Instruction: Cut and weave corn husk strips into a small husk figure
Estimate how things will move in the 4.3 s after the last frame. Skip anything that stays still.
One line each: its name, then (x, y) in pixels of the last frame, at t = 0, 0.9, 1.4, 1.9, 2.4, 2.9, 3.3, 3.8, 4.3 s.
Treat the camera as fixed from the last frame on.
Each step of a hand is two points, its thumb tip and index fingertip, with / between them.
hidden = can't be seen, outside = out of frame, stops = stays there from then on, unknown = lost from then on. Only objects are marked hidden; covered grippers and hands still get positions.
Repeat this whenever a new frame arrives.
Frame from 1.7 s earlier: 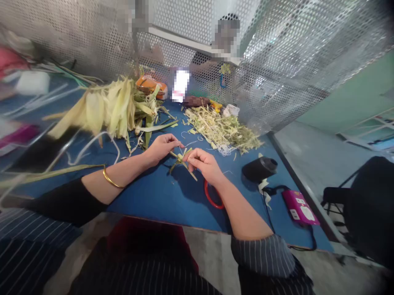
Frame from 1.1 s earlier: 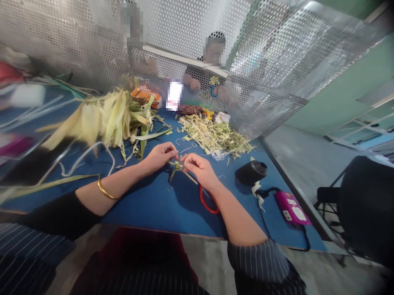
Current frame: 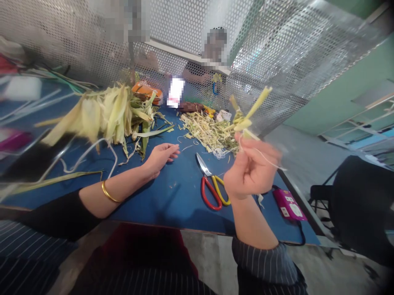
small woven corn husk figure: (243, 125) (209, 133) (185, 151) (180, 148) (169, 143) (171, 142) (175, 150) (178, 155) (177, 155)
red and yellow handled scissors: (211, 183) (211, 183) (211, 183) (211, 183) (207, 180) (214, 179) (217, 147) (193, 153) (201, 150)
left hand: (179, 146)/(179, 151) (180, 148)/(180, 144) (188, 154)/(188, 155) (181, 150)/(180, 153) (172, 143)/(171, 146) (174, 142)/(174, 145) (177, 151)/(178, 156) (180, 156)/(177, 160) (180, 155)/(177, 160)
right hand: (240, 153)/(241, 148) (220, 148)/(217, 147) (201, 151)/(200, 153) (221, 148)/(228, 129) (212, 185)/(211, 177) (218, 188)/(218, 173) (201, 155)/(207, 143) (183, 159)/(186, 150) (189, 155)/(192, 146)

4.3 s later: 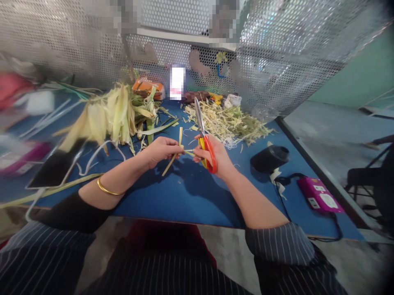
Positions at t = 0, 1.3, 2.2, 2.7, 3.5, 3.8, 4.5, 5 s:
small woven corn husk figure: (182, 150) (167, 130) (168, 131) (178, 133) (189, 147) (186, 142) (168, 123) (171, 126)
red and yellow handled scissors: (204, 143) (189, 156) (189, 160) (206, 144) (203, 146) (209, 140) (203, 156) (202, 156)
left hand: (185, 150)/(182, 155) (172, 132)/(171, 137) (172, 131)/(171, 137) (179, 134)/(181, 137) (193, 152)/(192, 148) (188, 144)/(185, 142) (168, 125)/(167, 124) (172, 128)/(171, 127)
right hand: (194, 149)/(197, 139) (183, 159)/(185, 161) (180, 159)/(187, 165) (198, 146)/(197, 141) (195, 149)/(201, 138) (200, 145)/(205, 134) (195, 158)/(194, 157) (193, 158)/(194, 158)

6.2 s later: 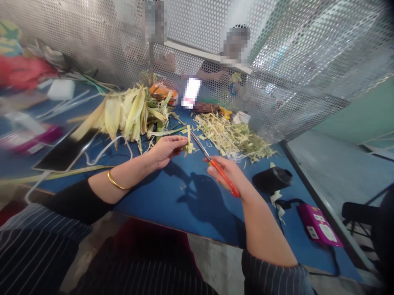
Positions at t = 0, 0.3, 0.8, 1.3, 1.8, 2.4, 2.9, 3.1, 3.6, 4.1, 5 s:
small woven corn husk figure: (190, 145) (188, 145) (189, 148) (190, 149) (200, 144) (207, 159) (202, 148) (204, 150) (198, 155) (200, 156) (200, 161)
red and yellow handled scissors: (214, 163) (213, 167) (213, 168) (220, 164) (206, 171) (208, 174) stops
left hand: (189, 143)/(188, 143) (188, 142)/(186, 143) (190, 144)/(187, 146) (190, 145)/(188, 144) (192, 149)/(193, 142) (205, 164)/(204, 168) (200, 154)/(202, 155) (202, 156)/(204, 157) (203, 159)/(201, 156) (202, 157)/(202, 157) (201, 159)/(198, 165)
right hand: (205, 168)/(204, 163) (205, 174)/(205, 166) (205, 172)/(204, 168) (209, 164)/(210, 162) (208, 165)/(208, 162) (205, 161)/(207, 160) (206, 157)/(203, 158) (200, 161)/(200, 165) (198, 165)/(200, 172) (199, 166)/(202, 173) (200, 171)/(203, 177)

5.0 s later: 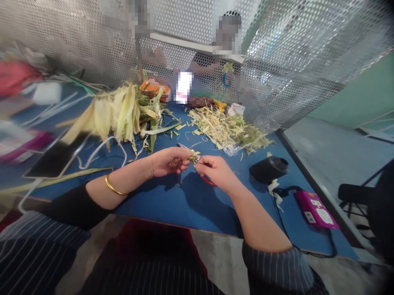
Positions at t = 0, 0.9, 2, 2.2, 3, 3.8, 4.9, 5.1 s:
small woven corn husk figure: (195, 157) (193, 159) (190, 152) (190, 155) (187, 140) (174, 129) (177, 132) (178, 133)
red and yellow handled scissors: (203, 175) (203, 175) (203, 175) (203, 175) (201, 163) (203, 159) (199, 161) (199, 161)
left hand: (195, 154)/(193, 160) (198, 157)/(190, 163) (190, 143)/(190, 155) (193, 149)/(188, 156) (187, 140)/(188, 142) (174, 128)/(173, 128) (178, 132)/(176, 132) (178, 132)/(177, 133)
right hand: (195, 166)/(199, 172) (195, 167)/(198, 171) (197, 162)/(200, 168) (194, 164)/(197, 169) (210, 169)/(205, 159) (196, 166)/(196, 155) stops

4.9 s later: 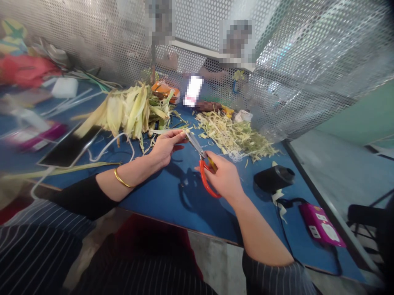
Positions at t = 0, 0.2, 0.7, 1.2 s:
red and yellow handled scissors: (205, 164) (205, 164) (203, 164) (214, 159)
right hand: (199, 166)/(202, 156) (200, 167)/(202, 156) (199, 166)/(202, 162) (206, 159)/(206, 151)

